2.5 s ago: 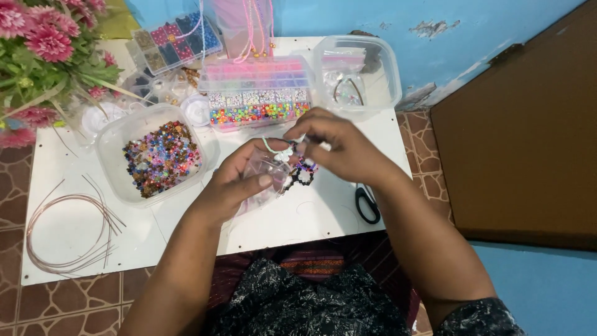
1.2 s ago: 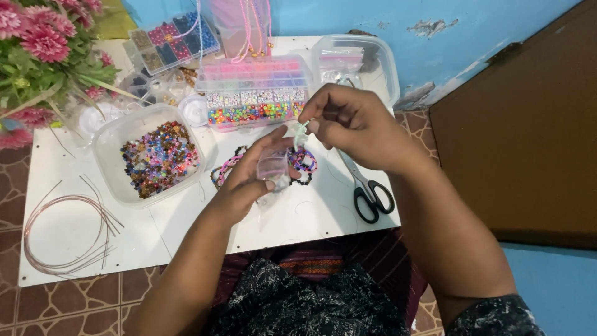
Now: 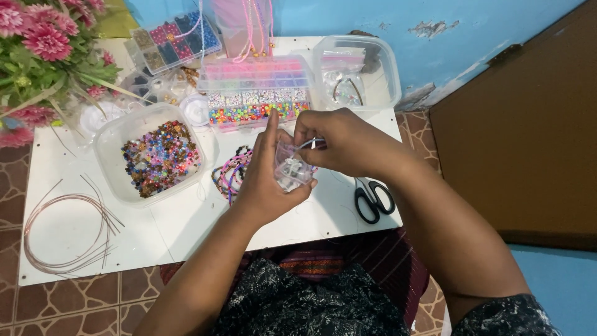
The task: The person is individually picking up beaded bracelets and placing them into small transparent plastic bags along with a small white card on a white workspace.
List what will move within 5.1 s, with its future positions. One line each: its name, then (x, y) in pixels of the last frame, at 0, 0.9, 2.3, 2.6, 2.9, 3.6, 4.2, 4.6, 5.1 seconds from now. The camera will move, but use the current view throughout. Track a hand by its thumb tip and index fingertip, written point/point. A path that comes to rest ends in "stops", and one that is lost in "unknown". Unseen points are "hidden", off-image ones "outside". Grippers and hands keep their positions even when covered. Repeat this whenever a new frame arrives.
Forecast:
small clear zip bag: (292, 170) (299, 186) (297, 180) (299, 178) stops
white and mint beaded bracelet: (293, 168) (304, 184) (300, 179) (299, 178) (297, 176) (301, 175) (298, 172) (297, 172) (299, 177)
left hand: (311, 181)/(271, 113) (303, 177)/(307, 175) (301, 167)/(312, 167) (296, 164)/(309, 164) (297, 161)/(310, 165) (299, 157)/(315, 170) (283, 148)/(295, 172) (283, 149)/(299, 167) (279, 149)/(303, 147)
right hand: (305, 154)/(303, 145) (313, 162)/(308, 153) (299, 153)/(292, 153) (312, 153)/(302, 152) (318, 156)/(309, 157) (304, 153)/(306, 159) (306, 164)/(290, 159) (304, 140)/(294, 139) (302, 157)/(294, 149)

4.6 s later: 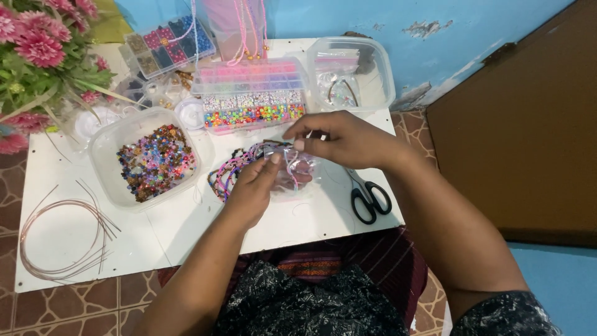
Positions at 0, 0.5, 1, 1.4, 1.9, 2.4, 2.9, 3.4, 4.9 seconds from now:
small clear zip bag: (293, 173) (292, 177) (293, 181) (291, 175) (289, 173) (290, 173) (286, 173) (286, 171) (293, 159)
white and mint beaded bracelet: (292, 174) (294, 179) (296, 186) (294, 181) (289, 192) (290, 193) (283, 191) (285, 191) (297, 188)
left hand: (277, 151)/(294, 168) (274, 151)/(298, 149) (272, 149)/(299, 143) (262, 144)/(286, 129) (263, 142)/(290, 131) (271, 143)/(296, 138) (287, 148)/(298, 153) (286, 146)/(296, 154) (295, 178)/(300, 154)
right hand: (298, 141)/(288, 140) (296, 159)/(288, 151) (300, 159)/(296, 159) (308, 148)/(309, 146) (304, 146)/(300, 146) (291, 154)/(289, 150) (286, 154)/(289, 156) (297, 150)/(299, 149) (321, 131)/(320, 134)

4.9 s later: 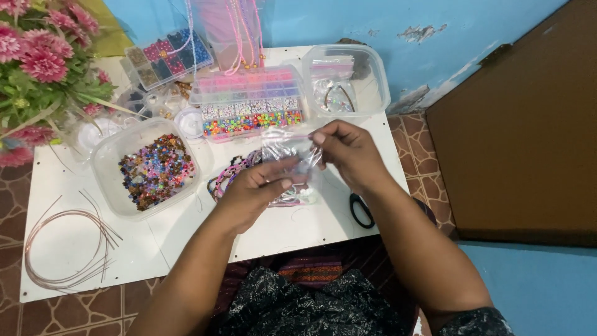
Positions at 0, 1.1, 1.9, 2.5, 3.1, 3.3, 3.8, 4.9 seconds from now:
small clear zip bag: (290, 164) (349, 77) (333, 86) stops
white and mint beaded bracelet: (295, 193) (344, 98) hidden hidden hidden hidden hidden hidden
left hand: (292, 183)/(297, 159) (331, 53)/(336, 59) (194, 41)/(212, 24) (204, 24)/(209, 23) (212, 21)/(215, 8) (220, 33)/(212, 20) (206, 26)/(211, 22) (202, 1)/(213, 2)
right hand: (317, 137)/(316, 139) (371, 55)/(370, 58) (328, 54)/(320, 44) (278, 64)/(273, 56) (280, 74)/(278, 68) (281, 76)/(277, 69) (285, 80)/(282, 75) (268, 66)/(265, 58)

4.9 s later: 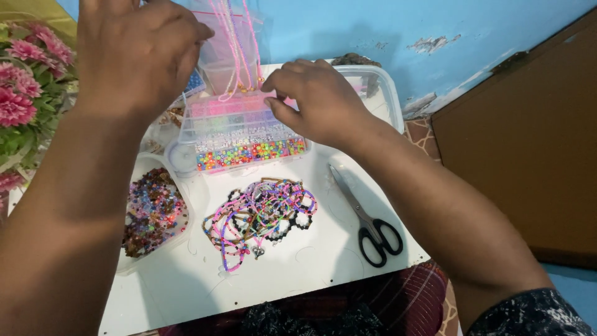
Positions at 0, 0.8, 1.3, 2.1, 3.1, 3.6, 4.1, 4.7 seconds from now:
small clear zip bag: hidden (281, 147) (284, 218) (277, 225) (291, 234) (274, 252) (283, 275) (278, 303)
left hand: (192, 31)/(205, 32) (270, 141)/(267, 139) (276, 217)/(272, 211) (276, 246)/(267, 251) (312, 279)/(288, 205) (299, 272)/(286, 207) (253, 227)/(283, 210) (282, 233)/(305, 231)
right hand: (270, 102)/(266, 92) (300, 147)/(305, 160) (296, 238)/(298, 219) (293, 243)/(284, 229) (301, 227)/(293, 217) (299, 256)/(274, 261) (298, 244)/(295, 249) (320, 308)/(308, 322)

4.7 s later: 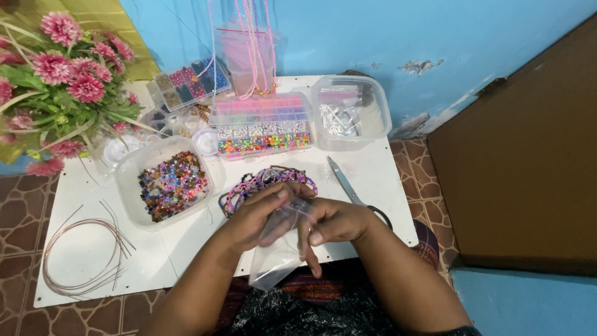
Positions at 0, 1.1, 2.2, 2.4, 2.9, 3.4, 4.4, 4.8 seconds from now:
small clear zip bag: (280, 245) (265, 233) (237, 223) (241, 223) (265, 206) (284, 182) (287, 188) (279, 203)
pale pink bracelet with dark beads: hidden hidden hidden (288, 174) (303, 163) (289, 164) (288, 191) (281, 201)
left hand: (285, 192)/(304, 194) (268, 221)/(281, 208) (227, 219)/(248, 191) (238, 221)/(252, 185) (281, 230)/(269, 179) (313, 198)/(279, 158) (313, 205)/(276, 151) (290, 211)/(282, 192)
right hand: (314, 244)/(304, 257) (276, 229)/(274, 229) (275, 190)/(276, 183) (292, 167)/(288, 162) (309, 142)/(309, 141) (302, 146)/(297, 143) (299, 184)/(295, 184) (300, 189)/(294, 192)

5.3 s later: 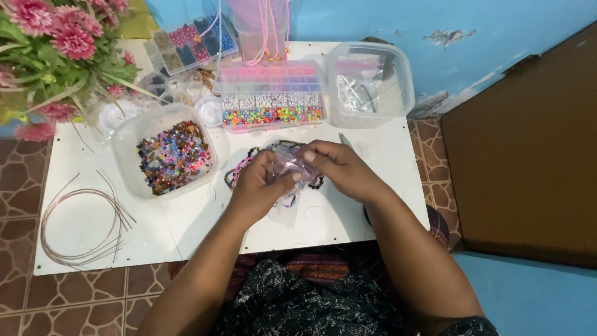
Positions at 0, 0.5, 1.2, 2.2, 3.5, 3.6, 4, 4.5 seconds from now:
small clear zip bag: (289, 184) (287, 173) (293, 177) (296, 178) (296, 167) (300, 165) (302, 173) (308, 158)
pale pink bracelet with dark beads: (288, 194) (289, 194) (290, 195) (300, 187) (295, 184) (294, 185) (293, 191) (304, 179)
left hand: (299, 178)/(288, 168) (295, 165)/(277, 150) (282, 159)/(279, 157) (302, 174)/(300, 165) (303, 185)/(302, 158) (300, 184)/(299, 167) (302, 187)/(305, 172) (296, 159)/(305, 157)
right hand: (306, 153)/(297, 162) (308, 160)/(304, 158) (312, 158)/(312, 160) (308, 171)/(307, 169) (322, 149)/(322, 146) (329, 144)/(328, 142) (314, 148)/(309, 147) (326, 134)/(321, 129)

